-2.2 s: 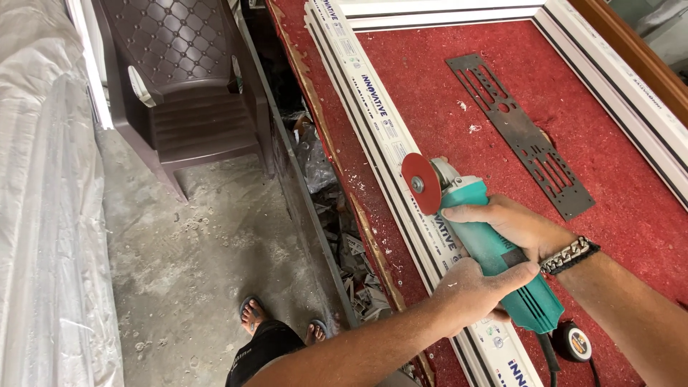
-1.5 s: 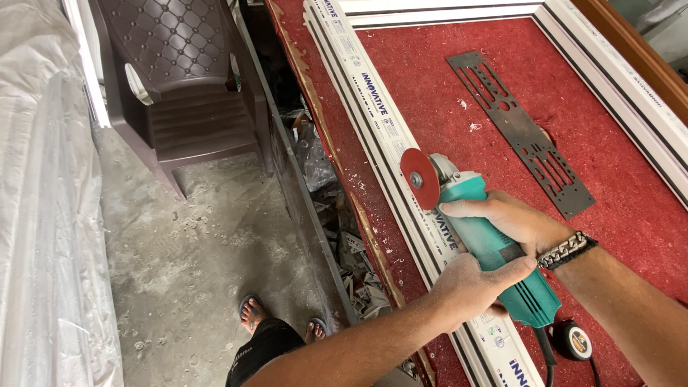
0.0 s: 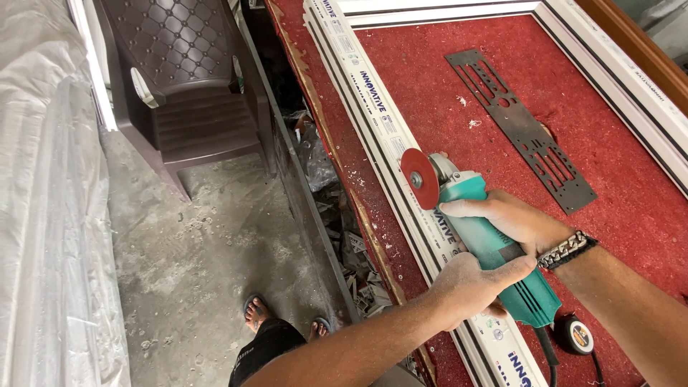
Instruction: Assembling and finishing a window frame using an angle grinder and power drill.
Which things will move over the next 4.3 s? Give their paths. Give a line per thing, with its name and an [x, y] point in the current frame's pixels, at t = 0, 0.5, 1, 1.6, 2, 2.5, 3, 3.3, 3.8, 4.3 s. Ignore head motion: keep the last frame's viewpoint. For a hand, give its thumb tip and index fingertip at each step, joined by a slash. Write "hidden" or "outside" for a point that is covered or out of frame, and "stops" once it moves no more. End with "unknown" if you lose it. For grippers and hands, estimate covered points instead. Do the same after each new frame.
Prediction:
teal angle grinder with red disc: [478, 232] [478, 233] [475, 227] [477, 221] [543, 228] [645, 285] [662, 380] outside [599, 380] [572, 325]
white PVC window frame: [399, 148] [399, 148] [399, 148] [399, 148] [399, 148] [438, 136] [413, 165] [430, 163] [424, 159] [424, 159]
left hand: [527, 263]/[520, 281] [526, 265]/[518, 284] [523, 256]/[514, 273] [525, 252]/[513, 267] [478, 299]/[471, 306] [415, 195]/[420, 151] [402, 189]/[419, 150] [411, 191]/[444, 149] [366, 161]/[364, 163] [378, 162]/[376, 169]
right hand: [444, 206]/[447, 220] [444, 208]/[449, 219] [443, 200]/[449, 210] [447, 195]/[451, 205] [541, 196]/[516, 197] [675, 276]/[614, 264] [671, 386]/[601, 345] outside/[591, 363] [599, 382]/[563, 350] [597, 320]/[540, 306]

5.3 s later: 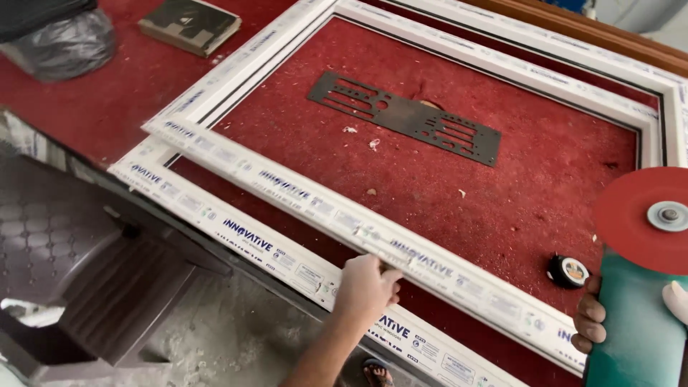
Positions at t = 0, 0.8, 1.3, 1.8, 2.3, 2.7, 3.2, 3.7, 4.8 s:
teal angle grinder with red disc: [643, 288] [534, 293] [466, 372] [440, 385] [440, 367] [447, 371] [479, 378] [481, 377] outside
white PVC window frame: [385, 245] [396, 302] stops
left hand: [402, 273]/[401, 275] [409, 325]/[412, 331] unknown
right hand: [668, 292]/[594, 287] [545, 290]/[501, 290] [436, 375]/[425, 363] outside/[398, 372] [402, 379]/[409, 362] [410, 376]/[415, 357] [444, 378]/[430, 354] [444, 367]/[432, 352] outside/[424, 379]

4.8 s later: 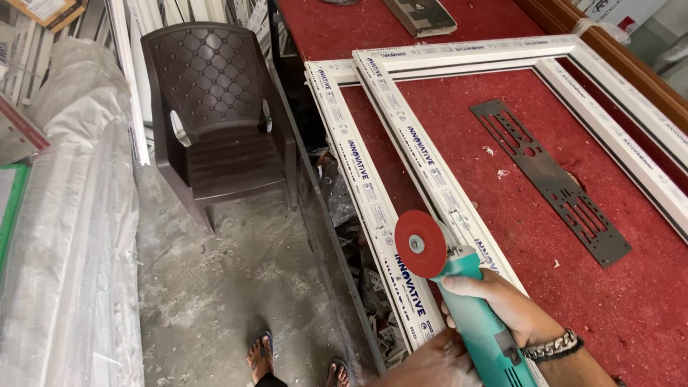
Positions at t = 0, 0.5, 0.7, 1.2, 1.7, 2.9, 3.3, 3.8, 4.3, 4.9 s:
teal angle grinder with red disc: [467, 303] [478, 293] [482, 295] [469, 287] [461, 295] stops
left hand: [481, 382]/[487, 352] outside/[499, 353] outside/[509, 350] [510, 366]/[493, 349] [496, 338]/[484, 332] [493, 335]/[485, 342] [493, 334]/[484, 340] [491, 333]/[482, 335] [491, 332]/[484, 338] [492, 333]/[484, 341]
right hand: [447, 279]/[442, 286] [459, 266]/[454, 274] [462, 270]/[459, 279] [446, 261]/[446, 270] [435, 274]/[438, 261] [431, 274]/[440, 256] [431, 274]/[437, 257] stops

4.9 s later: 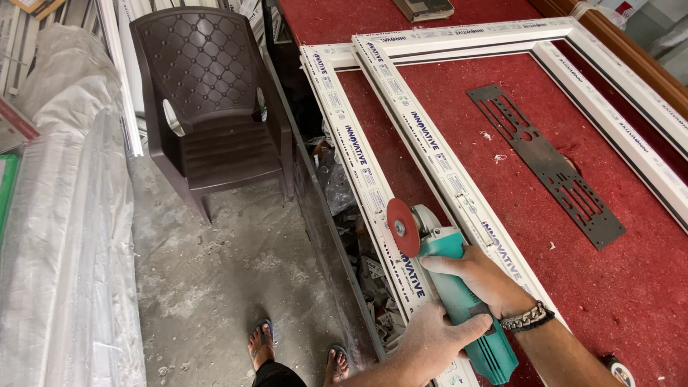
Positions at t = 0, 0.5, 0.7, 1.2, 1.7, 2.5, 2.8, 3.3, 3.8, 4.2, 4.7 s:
left hand: [486, 321]/[478, 329] [486, 321]/[477, 323] [485, 321]/[475, 321] [485, 321]/[473, 321] [483, 320]/[467, 311] [484, 319]/[468, 311] [486, 320]/[477, 316] [485, 318]/[478, 313] [485, 317]/[479, 314] [486, 318]/[474, 317] [483, 314]/[475, 326]
right hand: [424, 262]/[434, 250] [425, 264]/[429, 252] [423, 262]/[432, 252] [424, 261]/[428, 258] [422, 262]/[427, 263] stops

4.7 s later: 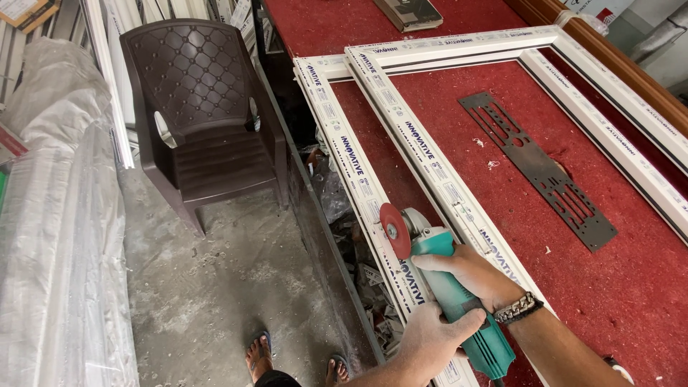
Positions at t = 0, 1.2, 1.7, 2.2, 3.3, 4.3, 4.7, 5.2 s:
left hand: [479, 314]/[472, 326] [486, 326]/[475, 336] [486, 327]/[478, 337] [479, 309]/[471, 324] [481, 329]/[459, 323] [481, 329]/[458, 319] [480, 326]/[462, 321] [476, 322]/[462, 321]

